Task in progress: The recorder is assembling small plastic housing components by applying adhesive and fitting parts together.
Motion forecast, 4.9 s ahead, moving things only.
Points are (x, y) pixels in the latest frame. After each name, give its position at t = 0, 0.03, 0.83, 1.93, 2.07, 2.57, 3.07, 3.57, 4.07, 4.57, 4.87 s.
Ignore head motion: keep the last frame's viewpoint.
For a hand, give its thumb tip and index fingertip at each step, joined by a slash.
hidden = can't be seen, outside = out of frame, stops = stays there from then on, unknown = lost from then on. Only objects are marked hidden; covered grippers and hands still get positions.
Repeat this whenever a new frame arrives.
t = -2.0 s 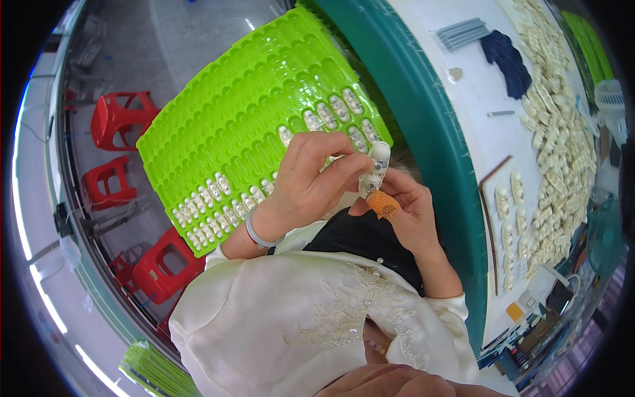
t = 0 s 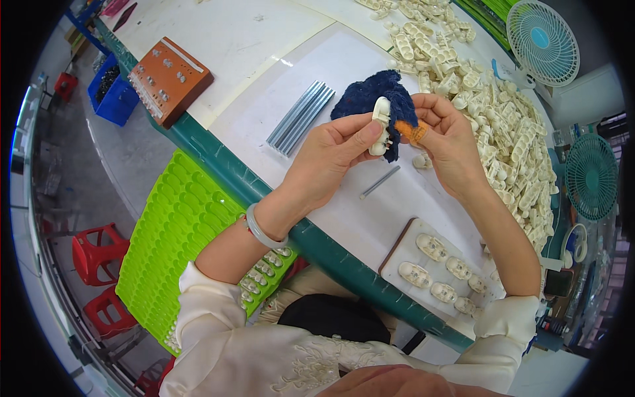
cream plastic housing: (380, 126) (380, 126) (376, 120) (368, 122) (367, 122) (366, 124) (195, 254) (219, 269) (219, 262) stops
dark blue cloth: (375, 104) (375, 104) (393, 115) (367, 109) (366, 109) (369, 116) stops
left hand: (379, 124)/(391, 121) (380, 125)/(390, 120) (367, 112)/(389, 121) (363, 111)/(376, 119) (361, 112)/(375, 118) (361, 115)/(371, 119) (190, 240)/(200, 227) (219, 263)/(221, 261) (220, 257)/(218, 255) (220, 254)/(209, 246) (221, 257)/(211, 246)
right hand: (405, 124)/(403, 105) (405, 123)/(403, 105) (413, 113)/(402, 99) (391, 113)/(386, 107) (389, 112)/(383, 108) (433, 109)/(423, 101) (443, 325)/(432, 308) (401, 364)/(399, 343) (424, 361)/(420, 345) (427, 359)/(423, 348) (454, 355)/(460, 341)

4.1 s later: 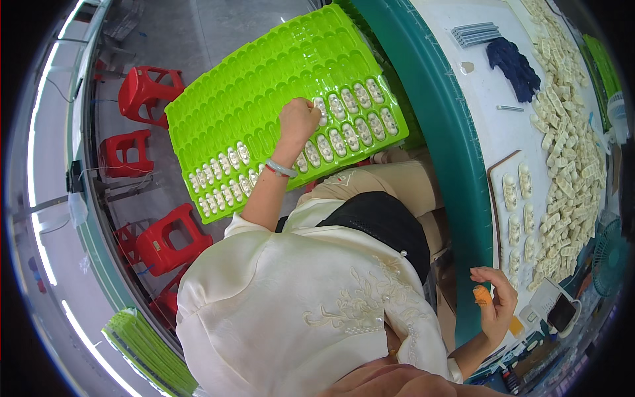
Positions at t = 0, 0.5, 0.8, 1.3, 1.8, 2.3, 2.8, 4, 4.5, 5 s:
cream plastic housing: (510, 192) (510, 192) (510, 192) (510, 192) (508, 195) (322, 63) (244, 158) (254, 148) stops
cream plastic housing: (514, 260) (514, 260) (514, 260) (514, 260) (516, 261) (378, 160) (299, 119) stops
left hand: (316, 112)/(312, 110) (311, 113)/(304, 101) (333, 102)/(327, 89) (500, 186)/(522, 177) (499, 184)/(513, 181) (314, 87)/(310, 69) (250, 166)/(242, 162) (295, 125)/(291, 127) (293, 127)/(287, 135) (354, 106)/(350, 97)
right hand: (478, 290)/(480, 271) (475, 294)/(479, 277) (487, 309)/(499, 296) (495, 302)/(518, 291) (506, 270)/(520, 261) (382, 173)/(389, 154) (298, 130)/(308, 119) (402, 197)/(403, 190) (402, 198)/(402, 191) (456, 237)/(467, 225)

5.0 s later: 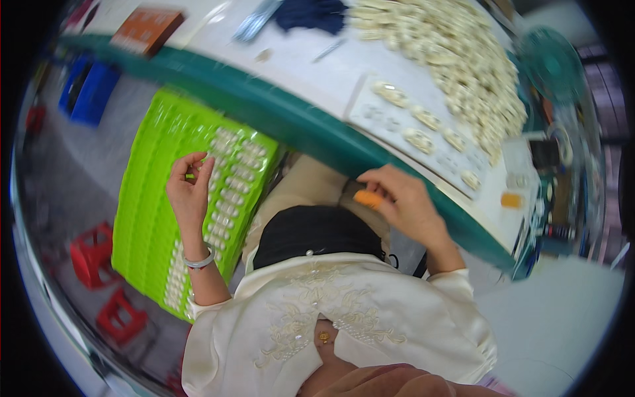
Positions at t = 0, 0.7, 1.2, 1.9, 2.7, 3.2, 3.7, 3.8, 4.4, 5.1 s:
cream plastic housing: (390, 94) (410, 77) (164, 219) (193, 229) hidden hidden (190, 231) stops
cream plastic housing: (426, 118) (464, 111) (208, 211) (197, 209) stops
cream plastic housing: (419, 141) (419, 141) (419, 141) (419, 141) (419, 141) (400, 65) (146, 289) (154, 303) (155, 282) (152, 287)
cream plastic housing: (453, 140) (453, 140) (453, 140) (450, 138) (446, 135) (504, 154) (196, 222) stops
left hand: (214, 163)/(207, 159) (394, 85)/(398, 65) (172, 227)/(168, 218) (202, 226)/(190, 232) (418, 151)/(427, 131) (386, 92)/(386, 63) (150, 290)/(145, 281) (156, 304)/(152, 298) (160, 284)/(156, 289) (154, 287)/(151, 291)
right hand: (369, 194)/(370, 177) (465, 123)/(464, 103) (218, 215)/(212, 198) (263, 202)/(265, 185) (460, 150)/(459, 135) (497, 170)/(506, 142) (205, 227)/(198, 212) (200, 227)/(194, 213) (258, 219)/(244, 202) outside/(290, 393)

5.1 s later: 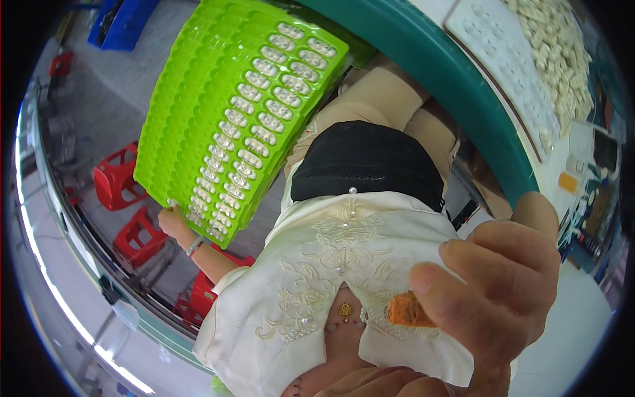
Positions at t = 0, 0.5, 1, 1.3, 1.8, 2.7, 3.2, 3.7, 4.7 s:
left hand: (176, 206)/(172, 211) (160, 193)/(157, 196) (162, 220)/(167, 225) (180, 217)/(181, 218) (181, 204)/(178, 206) (175, 217)/(172, 214) (269, 106)/(266, 58) (507, 92)/(509, 73) (526, 145)/(542, 135)
right hand: (389, 390)/(384, 372) (518, 328)/(544, 314) (472, 168)/(482, 126) (366, 143)/(324, 126) (318, 147)/(280, 130) (308, 156)/(280, 136) (341, 134)/(334, 80) (505, 197)/(522, 152) (528, 175)/(539, 174)

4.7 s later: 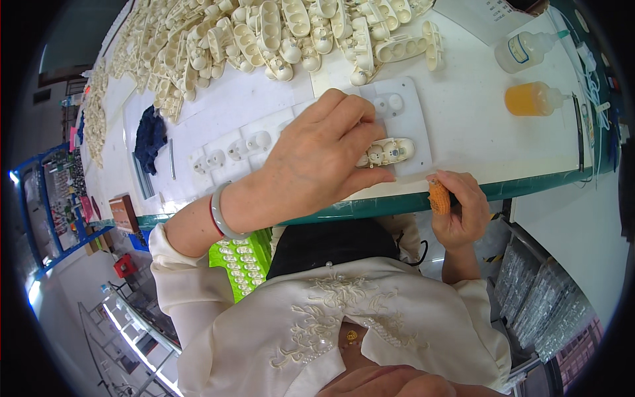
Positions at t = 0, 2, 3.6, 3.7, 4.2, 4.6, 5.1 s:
dark blue cloth: (150, 139) (150, 139) (150, 139) (150, 139) (150, 139) (153, 122) (162, 123)
cream plastic housing: (385, 152) (231, 219) (216, 191) stops
left hand: (374, 178)/(380, 137) (248, 233)/(221, 209) (183, 180)/(171, 171) (174, 178)/(165, 171) (167, 155)/(160, 153) (157, 124)/(152, 126) (171, 123)/(161, 117)
right hand: (431, 183)/(442, 171) (262, 227)/(247, 203) (270, 216)/(268, 181) (271, 217)/(270, 181) (282, 208)/(278, 189) (241, 180)/(214, 165) (169, 102)/(163, 92)

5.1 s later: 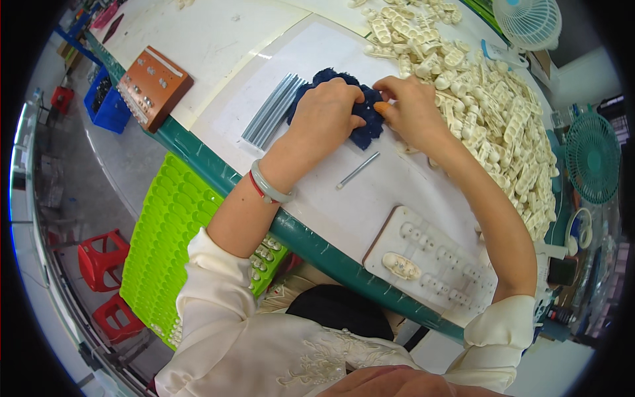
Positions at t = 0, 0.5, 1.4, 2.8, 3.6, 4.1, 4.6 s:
dark blue cloth: (349, 104) (361, 102) (357, 106) (362, 106) (363, 102) (356, 97) (356, 97)
thin metal rod: (357, 171) (357, 171) (357, 171) (357, 171) (357, 171) (357, 171) (352, 140)
left hand: (359, 120)/(359, 101) (367, 116)/(361, 107) (346, 128)/(348, 117) (350, 127)/(346, 114) (355, 126)/(351, 120) (357, 120)/(343, 117) (363, 135)/(333, 124)
right hand: (381, 106)/(384, 89) (397, 102)/(389, 93) (386, 136)/(385, 92) (384, 126)/(398, 90) (398, 127)/(398, 103) (380, 143)/(386, 139) (367, 146)/(366, 140)

